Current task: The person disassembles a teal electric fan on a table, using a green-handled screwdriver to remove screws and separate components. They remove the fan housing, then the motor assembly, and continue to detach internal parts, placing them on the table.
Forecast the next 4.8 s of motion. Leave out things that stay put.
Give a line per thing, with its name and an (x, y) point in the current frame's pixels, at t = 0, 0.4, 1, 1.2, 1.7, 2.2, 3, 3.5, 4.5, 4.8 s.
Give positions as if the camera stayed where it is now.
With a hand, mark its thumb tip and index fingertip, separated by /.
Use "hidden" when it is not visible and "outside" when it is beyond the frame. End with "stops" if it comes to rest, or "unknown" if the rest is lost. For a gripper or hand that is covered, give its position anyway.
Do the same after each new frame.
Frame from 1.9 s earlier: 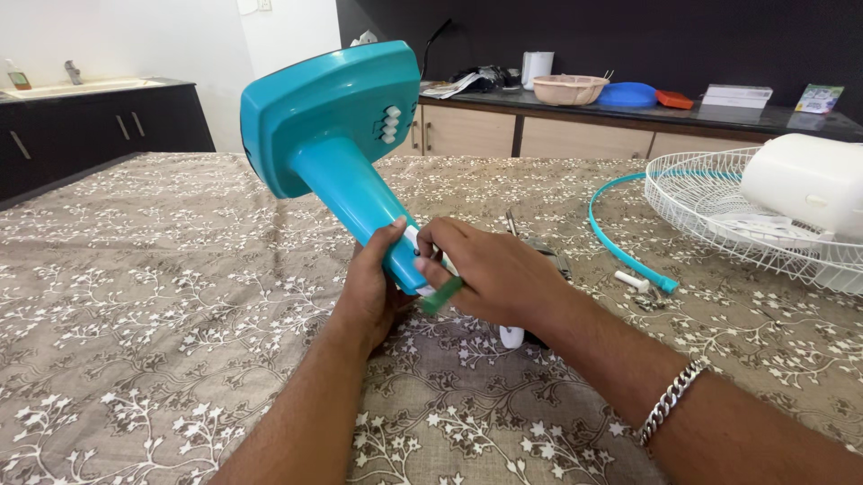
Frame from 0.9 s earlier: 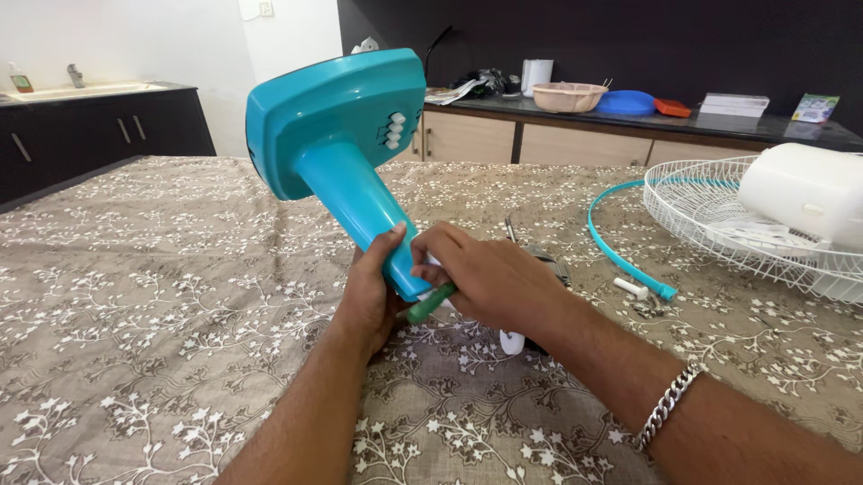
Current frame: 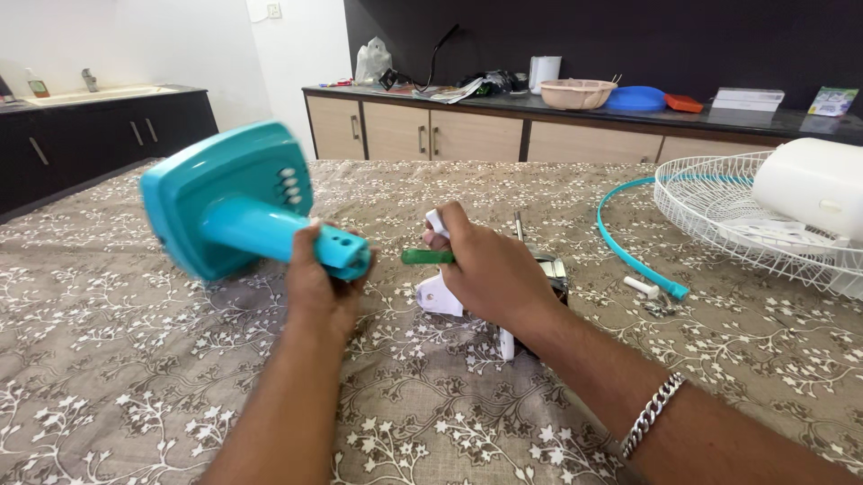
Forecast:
teal fan base: (243, 216) (222, 212) (178, 251) stops
green-handled screwdriver: (431, 256) (430, 266) (441, 250) (470, 213) (616, 187) (667, 272) (672, 225) (628, 273) (600, 289) (634, 292)
small white plastic pin: (437, 222) (432, 228) (442, 212) (454, 188) (594, 187) (652, 278) hidden hidden (662, 272) (662, 272)
fan motor assembly: (539, 290) (539, 290) (539, 290) (539, 290) (531, 283) (536, 282) (522, 283) (520, 280) (537, 257) (540, 256)
left hand: (314, 224)/(330, 227) (212, 269)/(276, 226) (389, 218)/(391, 223) (471, 302)/(456, 258) (470, 318)/(451, 253) (478, 312)/(453, 259) (525, 358)/(520, 255) (518, 340)/(510, 244) (521, 322)/(507, 230) (515, 316)/(513, 225)
right hand: (445, 254)/(445, 231) (446, 256)/(444, 232) (453, 248)/(448, 201) (448, 210)/(449, 193) (591, 198)/(591, 181) (660, 284)/(655, 264) (645, 232)/(635, 257) (580, 255)/(568, 271) (553, 276)/(573, 279) (597, 266)/(578, 259)

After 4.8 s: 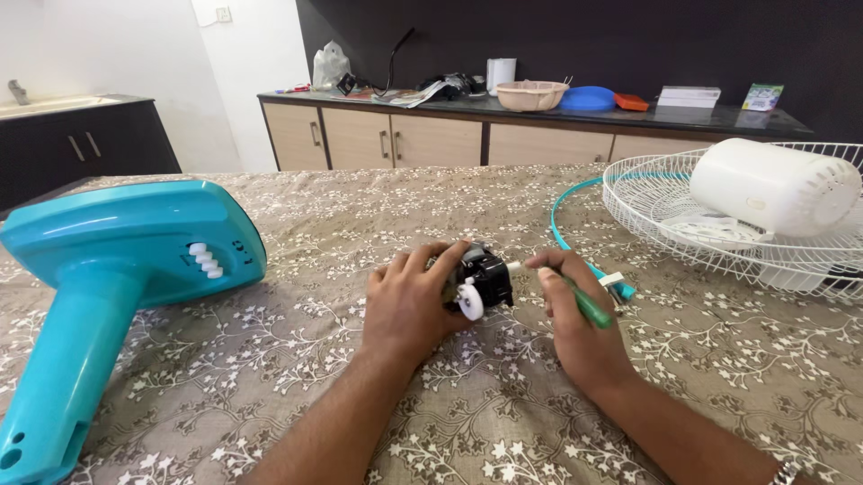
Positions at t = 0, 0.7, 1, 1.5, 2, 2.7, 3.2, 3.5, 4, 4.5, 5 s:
green-handled screwdriver: (583, 302) (504, 260) (510, 253) (500, 252) (489, 254) (477, 248) (478, 249) (474, 250) (468, 250) (475, 259) (463, 250)
fan motor assembly: (481, 280) (459, 273) (457, 275) (454, 282) (452, 284) (446, 283) stops
left hand: (473, 331)/(466, 241) (463, 316)/(441, 241) (463, 324)/(440, 241) (465, 327)/(450, 242) (466, 326)/(449, 242) (463, 324)/(440, 245) stops
right hand: (547, 278)/(530, 272) (473, 270)/(489, 253) (480, 273)/(512, 222) (484, 263)/(499, 227) (471, 266)/(476, 228) (470, 259)/(471, 192) (466, 259)/(461, 211) (452, 264)/(445, 220) (462, 263)/(452, 201) (457, 271)/(452, 226) (467, 258)/(450, 227)

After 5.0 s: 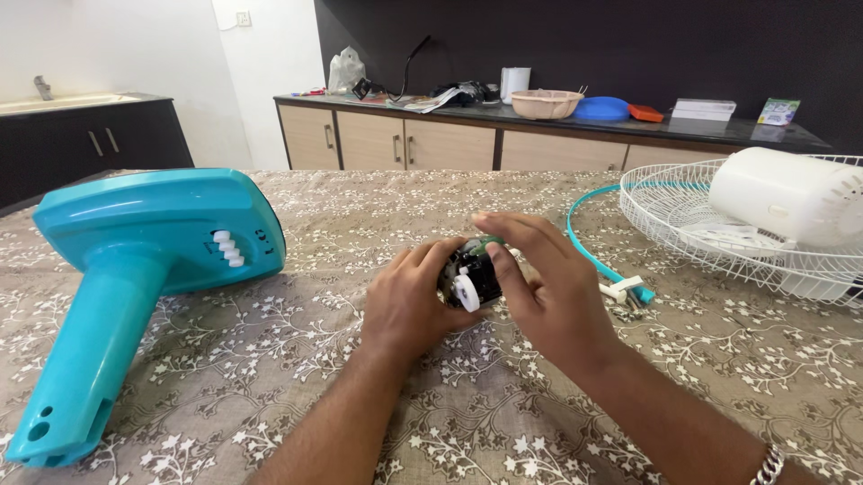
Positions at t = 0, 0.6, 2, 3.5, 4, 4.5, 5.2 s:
green-handled screwdriver: (491, 242) (506, 239) (524, 241) (502, 248) (511, 260) (492, 256) (488, 261)
fan motor assembly: (471, 275) (480, 277) (488, 277) (471, 270) (475, 276) stops
right hand: (494, 250)/(479, 219) (504, 244)/(500, 204) (510, 253)/(524, 228) (485, 277)/(473, 247) (495, 269)/(495, 247) (498, 269)/(493, 252) (507, 276)/(501, 259)

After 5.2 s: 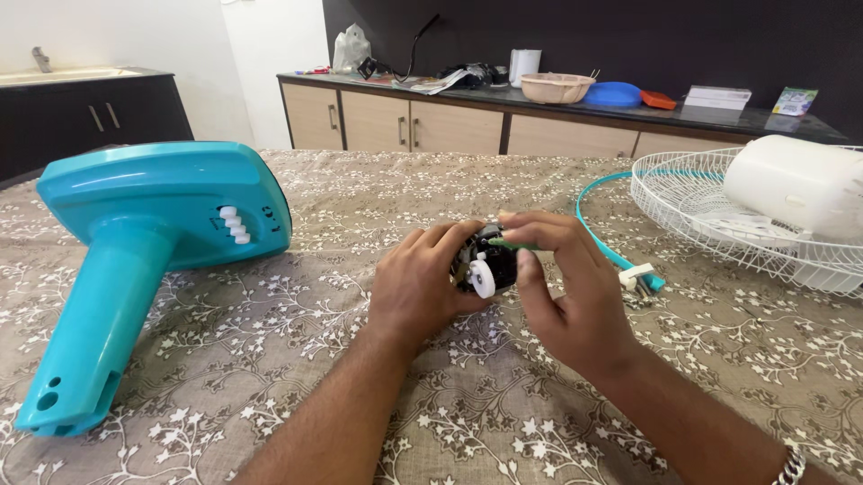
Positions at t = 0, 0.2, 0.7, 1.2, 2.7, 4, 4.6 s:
green-handled screwdriver: (503, 241) (503, 245) (497, 245) hidden (518, 245) (518, 264) (538, 256)
left hand: (491, 307)/(475, 225) (492, 307)/(474, 225) (488, 307)/(476, 227) (487, 308)/(477, 228) (482, 316)/(475, 230) (475, 306)/(498, 242) (461, 302)/(501, 247)
right hand: (521, 257)/(516, 239) (502, 263)/(512, 246) (499, 264)/(500, 242) (507, 259)/(498, 242) (515, 267)/(523, 221) (498, 275)/(516, 274) (521, 257)/(530, 258)

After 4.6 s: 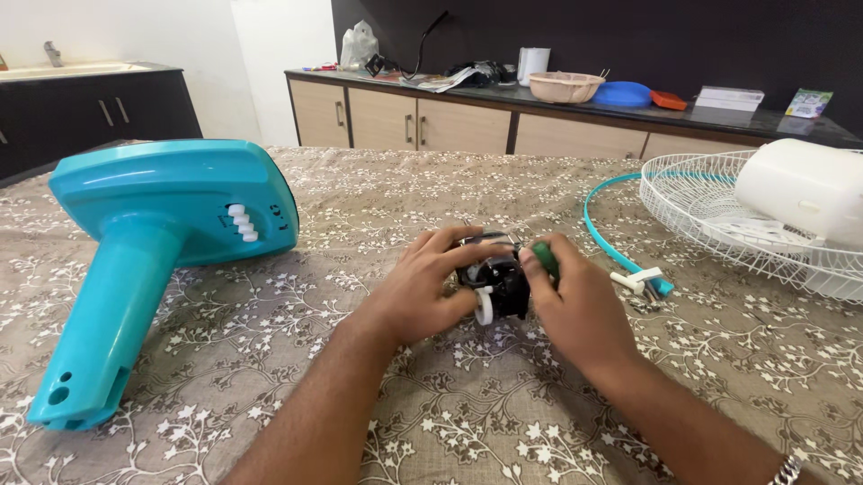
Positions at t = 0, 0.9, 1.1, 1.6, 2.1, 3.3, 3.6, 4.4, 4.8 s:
green-handled screwdriver: (542, 256) (530, 276) (529, 275) (531, 274) (530, 275) (531, 275) (535, 270) (547, 268) (630, 257)
left hand: (464, 302)/(505, 247) (472, 289)/(481, 273) (480, 285)/(482, 270) (481, 280)/(485, 268) (471, 279)/(488, 267) (483, 284)/(484, 267) (485, 279)/(481, 266) (513, 271)/(493, 228) (509, 325)/(474, 227)
right hand: (525, 257)/(534, 258) (505, 272)/(516, 262) (502, 271)/(515, 265) (507, 270)/(515, 261) (507, 269)/(513, 266) (507, 269)/(513, 270) (508, 270)/(514, 272) (515, 266)/(526, 286) (608, 271)/(629, 275)

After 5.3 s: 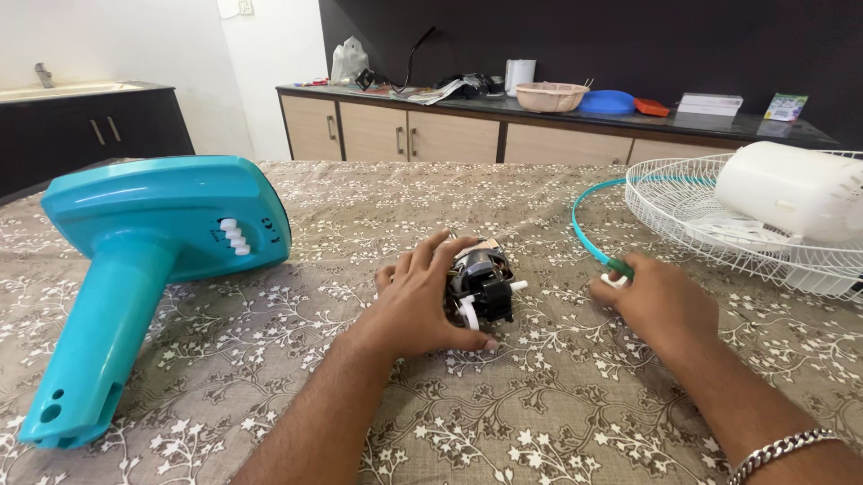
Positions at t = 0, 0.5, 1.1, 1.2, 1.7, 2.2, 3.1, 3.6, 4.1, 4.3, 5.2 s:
green-handled screwdriver: (620, 268) (556, 277) (548, 268) (528, 266) (492, 289) (513, 287) (512, 290) (495, 287) (489, 286) (501, 288) (484, 293)
fan motor assembly: (481, 282) (458, 269) (452, 270) (451, 271) (455, 274) (462, 274) (462, 275) (457, 275) (459, 277) (457, 277) (447, 285)
left hand: (486, 361)/(471, 241) (425, 316)/(403, 234) (440, 302)/(420, 237) (442, 305)/(420, 244) (444, 306)/(430, 249) (459, 297)/(451, 261) (457, 300)/(436, 270) (446, 334)/(437, 270) (449, 324)/(438, 273) (448, 315)/(437, 272) (428, 290)/(432, 279)
right hand: (592, 286)/(619, 295) (530, 278)/(553, 286) (552, 247)/(541, 271) (537, 260)/(532, 266) (499, 287)/(490, 301) (499, 293)/(506, 292) (501, 296)/(508, 299) (487, 289)/(489, 300) (496, 286)/(495, 291) (488, 293)/(489, 281) (489, 278)/(499, 317)

